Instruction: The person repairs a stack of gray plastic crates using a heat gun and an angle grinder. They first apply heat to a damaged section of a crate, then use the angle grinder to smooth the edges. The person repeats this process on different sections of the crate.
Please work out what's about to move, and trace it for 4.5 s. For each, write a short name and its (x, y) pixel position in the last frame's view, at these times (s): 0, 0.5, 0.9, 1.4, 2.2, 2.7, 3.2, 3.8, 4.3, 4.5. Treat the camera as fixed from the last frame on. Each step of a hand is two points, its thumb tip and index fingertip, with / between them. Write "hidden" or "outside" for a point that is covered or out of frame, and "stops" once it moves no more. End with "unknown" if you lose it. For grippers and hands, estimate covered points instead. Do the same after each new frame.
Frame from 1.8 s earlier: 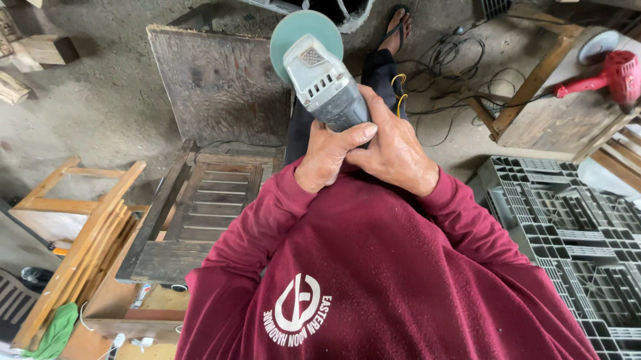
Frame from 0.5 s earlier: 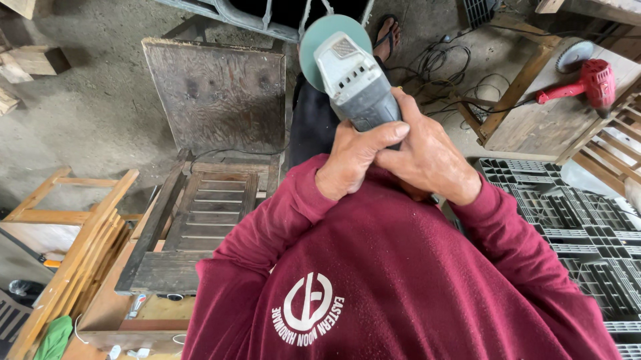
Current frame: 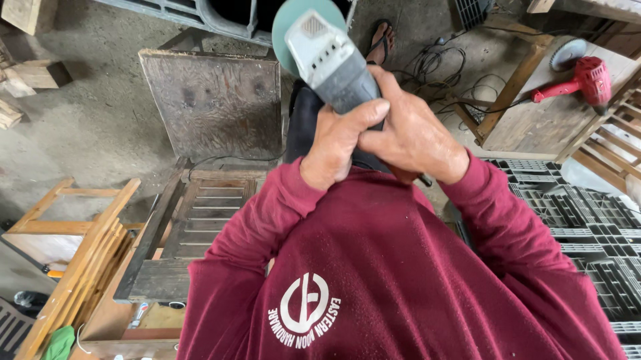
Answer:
angle grinder with green disc: (347, 84) (377, 134) (412, 104) (444, 53) (418, 65) (432, 80) (423, 103) (415, 82) (386, 135) (388, 126)
left hand: (377, 107)/(378, 88) (407, 157)/(404, 132) (446, 127)/(440, 99) (478, 82)/(479, 58) (453, 93)/(458, 71) (468, 105)/(473, 86) (450, 132)/(444, 103) (442, 104)/(441, 86) (414, 156)/(408, 128) (411, 152)/(406, 128)
right hand: (358, 131)/(368, 67) (392, 168)/(399, 110) (424, 143)/(436, 79) (439, 100)/(473, 29) (422, 117)/(446, 44) (444, 131)/(462, 61) (415, 146)/(444, 89) (419, 122)/(439, 63) (394, 170)/(404, 115) (390, 166)/(408, 110)

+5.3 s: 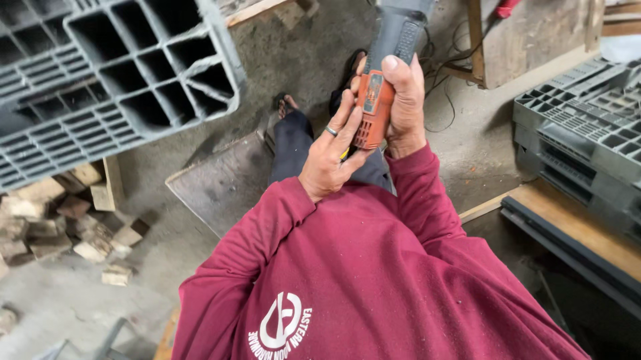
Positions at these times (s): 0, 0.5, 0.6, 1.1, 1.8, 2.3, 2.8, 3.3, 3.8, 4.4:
angle grinder with green disc: (395, 45) outside outside outside outside outside (511, 36) (511, 56) (515, 52) (509, 52)
left hand: (365, 153)/(360, 106) (475, 85)/(488, 30) (488, 68)/(501, 11) outside outside outside (524, 57)/(521, 42) (521, 71)/(514, 54) (529, 68)/(519, 49) (525, 67)/(518, 50)
right hand: (391, 61)/(383, 48) outside outside outside outside outside (497, 42)/(522, 39) (511, 51)/(523, 60) (516, 44)/(521, 58) (509, 42)/(518, 56)

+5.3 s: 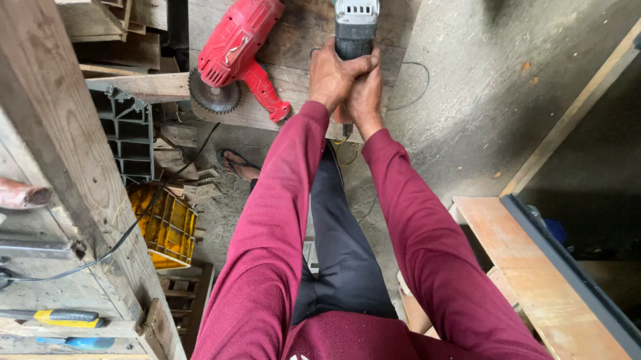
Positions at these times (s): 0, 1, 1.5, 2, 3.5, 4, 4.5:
angle grinder with green disc: (354, 42) outside stops
green-handled plastic welding iron: hidden (19, 216) (45, 197) (130, 341) outside outside outside
left hand: (373, 58)/(348, 45) (12, 268)/outside (34, 329)/(23, 317) outside outside outside unknown
right hand: (343, 62)/(363, 40) (24, 250)/outside (39, 232)/(4, 219) outside/(130, 359) outside outside outside

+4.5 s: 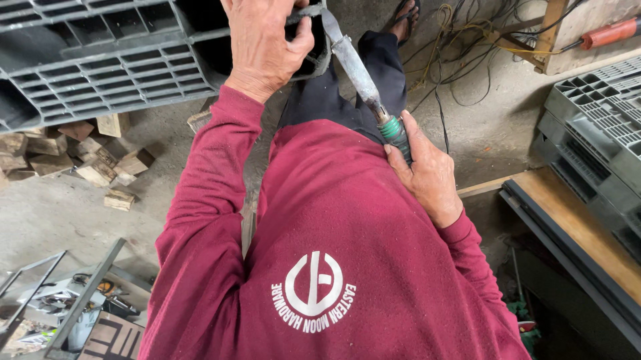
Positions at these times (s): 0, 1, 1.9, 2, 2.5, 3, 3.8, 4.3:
green-handled plastic welding iron: (382, 114) (386, 111) (397, 119) (397, 119) (390, 115) (391, 114) (395, 117) (387, 115)
right hand: (388, 148)/(406, 110) (392, 149)/(412, 109) (405, 151)/(414, 118) (405, 154)/(414, 122) (400, 149)/(409, 116) (401, 147)/(411, 113) (405, 151)/(416, 116) (399, 159)/(414, 115)

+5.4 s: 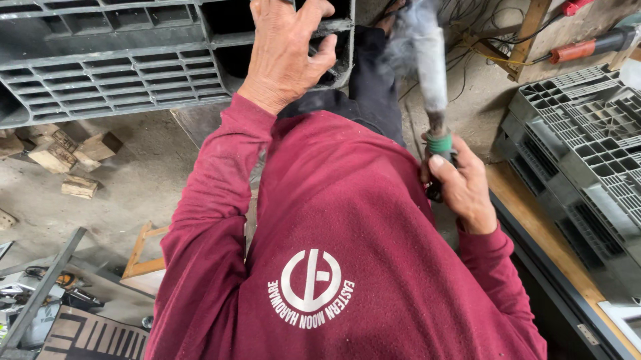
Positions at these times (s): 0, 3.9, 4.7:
green-handled plastic welding iron: (437, 124) outside (501, 67)
left hand: (329, 43)/(326, 18) (381, 4)/(372, 3) (382, 21)/(391, 11)
right hand: (433, 162)/(428, 143) outside (538, 111)/(516, 80)

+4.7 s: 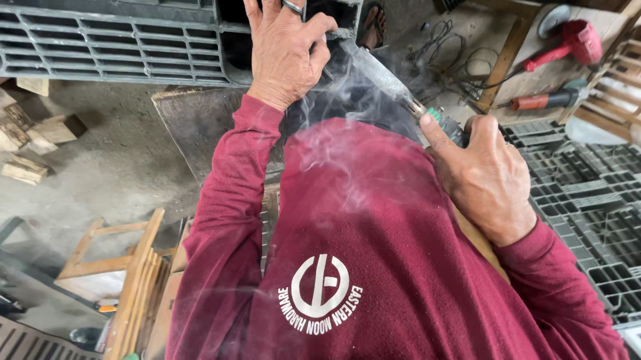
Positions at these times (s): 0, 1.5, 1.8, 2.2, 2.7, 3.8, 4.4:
green-handled plastic welding iron: (415, 108) (398, 133) (399, 131) (401, 131) (402, 132) (413, 119) (407, 117)
left hand: (319, 40)/(327, 32) (328, 40)/(322, 23) (329, 39)/(323, 24) (329, 41)/(325, 29) (330, 42)/(325, 30) (324, 44)/(321, 20) (316, 37)/(316, 11)
right hand: (441, 155)/(425, 122) (414, 165)/(406, 136) (416, 158)/(409, 131) (416, 159)/(407, 131) (417, 158)/(409, 131) (429, 148)/(421, 119) (410, 156)/(422, 122)

